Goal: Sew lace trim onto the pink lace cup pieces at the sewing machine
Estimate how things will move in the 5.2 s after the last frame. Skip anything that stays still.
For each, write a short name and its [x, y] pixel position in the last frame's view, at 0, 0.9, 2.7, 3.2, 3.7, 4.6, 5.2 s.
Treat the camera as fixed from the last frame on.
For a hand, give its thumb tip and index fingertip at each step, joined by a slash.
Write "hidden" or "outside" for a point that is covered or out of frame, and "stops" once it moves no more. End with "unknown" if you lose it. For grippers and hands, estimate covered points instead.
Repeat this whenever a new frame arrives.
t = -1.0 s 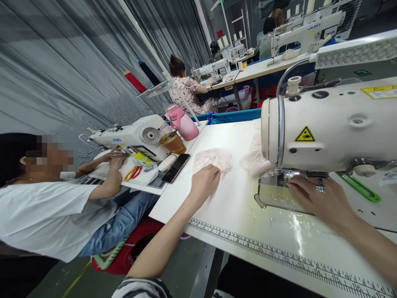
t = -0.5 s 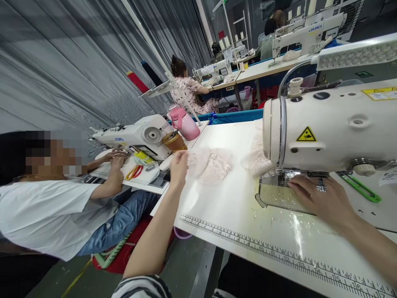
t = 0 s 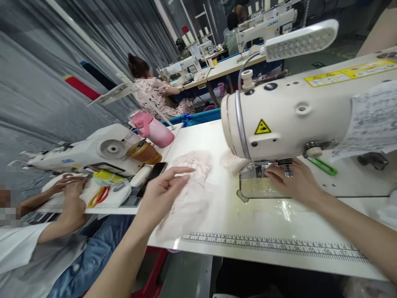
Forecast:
pink lace cup piece: [185, 209] [249, 212] [253, 202] [255, 203] [255, 202] [249, 180] [249, 176]
left hand: [190, 174]/[193, 172] [251, 179]/[256, 177] [259, 193]/[261, 174] [259, 193]/[262, 174] [260, 192]/[263, 173] [242, 194]/[244, 193] [261, 185]/[253, 198]
right hand: [271, 170]/[270, 172] [260, 187]/[260, 177] [266, 175]/[256, 167] unknown

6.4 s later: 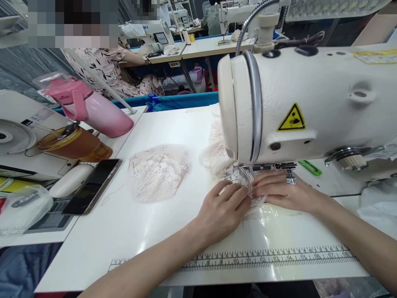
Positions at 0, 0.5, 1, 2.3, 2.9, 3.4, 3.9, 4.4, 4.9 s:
pink lace cup piece: [241, 182] [240, 181] [241, 180] [240, 182] [244, 183] [242, 179] [234, 174] [227, 166] [226, 166]
left hand: [246, 198]/[249, 200] [247, 204]/[251, 198] [249, 202]/[253, 197] [236, 192]/[245, 178] [247, 192]/[250, 177] [242, 189]/[251, 179] [236, 188]/[242, 184] [235, 190]/[243, 177] [241, 192]/[244, 176]
right hand: [261, 196]/[254, 198] [260, 195]/[251, 194] [261, 187]/[252, 188] [258, 186]/[248, 186] [262, 181]/[252, 185] [262, 176]/[249, 180] [256, 183]/[247, 183] [254, 187]/[245, 189] [257, 186]/[248, 188]

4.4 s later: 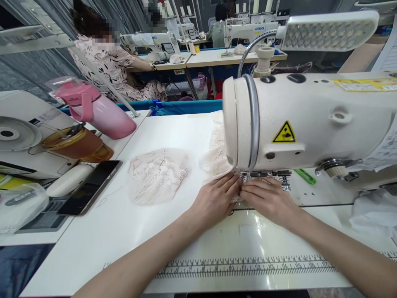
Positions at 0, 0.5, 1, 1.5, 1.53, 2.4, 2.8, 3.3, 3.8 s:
pink lace cup piece: [226, 172] [226, 172] [228, 172] [227, 172] [226, 171] [222, 165] stops
left hand: [234, 196]/[242, 183] [239, 198]/[242, 182] [242, 198]/[246, 182] [243, 200]/[250, 187] [242, 199]/[249, 187] [236, 193]/[245, 183] [236, 192]/[243, 182] [240, 193]/[244, 180] [240, 190]/[245, 181]
right hand: [252, 194]/[243, 195] [254, 193]/[246, 194] [260, 188]/[251, 186] unknown

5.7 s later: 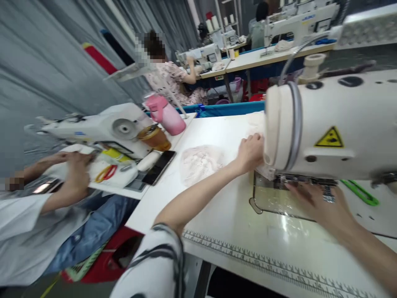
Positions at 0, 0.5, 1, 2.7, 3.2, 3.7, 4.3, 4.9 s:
pink lace cup piece: [202, 164] [200, 164] [197, 172] [267, 204] [268, 205] [268, 204] [266, 196] [272, 184]

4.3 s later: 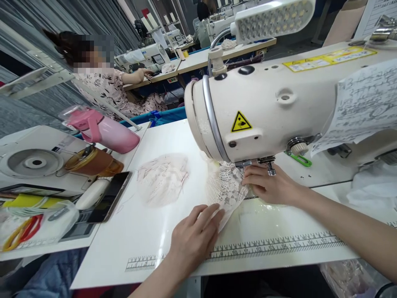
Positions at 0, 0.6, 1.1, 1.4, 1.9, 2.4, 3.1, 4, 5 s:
pink lace cup piece: [227, 190] [233, 177] [234, 180] [236, 181] [237, 181] [237, 181] [233, 180] [232, 178] [234, 176]
left hand: [221, 222]/[224, 211] [226, 185]/[234, 187] [231, 186]/[242, 178] [235, 188]/[243, 177] [237, 190]/[243, 176] [239, 188]/[244, 172] [227, 189]/[238, 176] [234, 191]/[237, 174] [233, 187]/[239, 172]
right hand: [256, 181]/[244, 185] [254, 181]/[244, 184] [251, 182]/[244, 185] [252, 180]/[245, 184] [250, 179]/[247, 182] [252, 177]/[246, 178] [251, 181]/[240, 182] [250, 182]/[240, 184] [252, 177]/[239, 176]

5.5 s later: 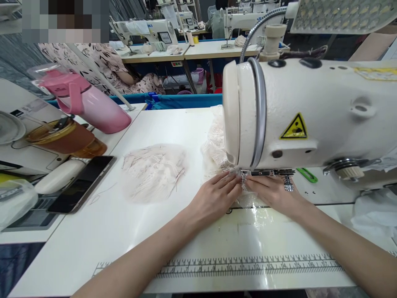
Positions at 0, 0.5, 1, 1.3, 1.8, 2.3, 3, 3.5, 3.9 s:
left hand: [238, 192]/[240, 188] [232, 192]/[238, 190] [237, 196]/[229, 207] [239, 201]/[241, 200] [228, 199]/[242, 180] [228, 197]/[241, 179] [237, 198]/[243, 178] [239, 197]/[248, 186] [236, 191]/[241, 188]
right hand: [259, 184]/[247, 185] [253, 190]/[244, 188] [247, 208]/[246, 209] [249, 208]/[247, 214] [248, 206]/[242, 212] [249, 204]/[242, 210] [253, 194]/[251, 197] [254, 191]/[253, 189] [250, 193]/[244, 197]

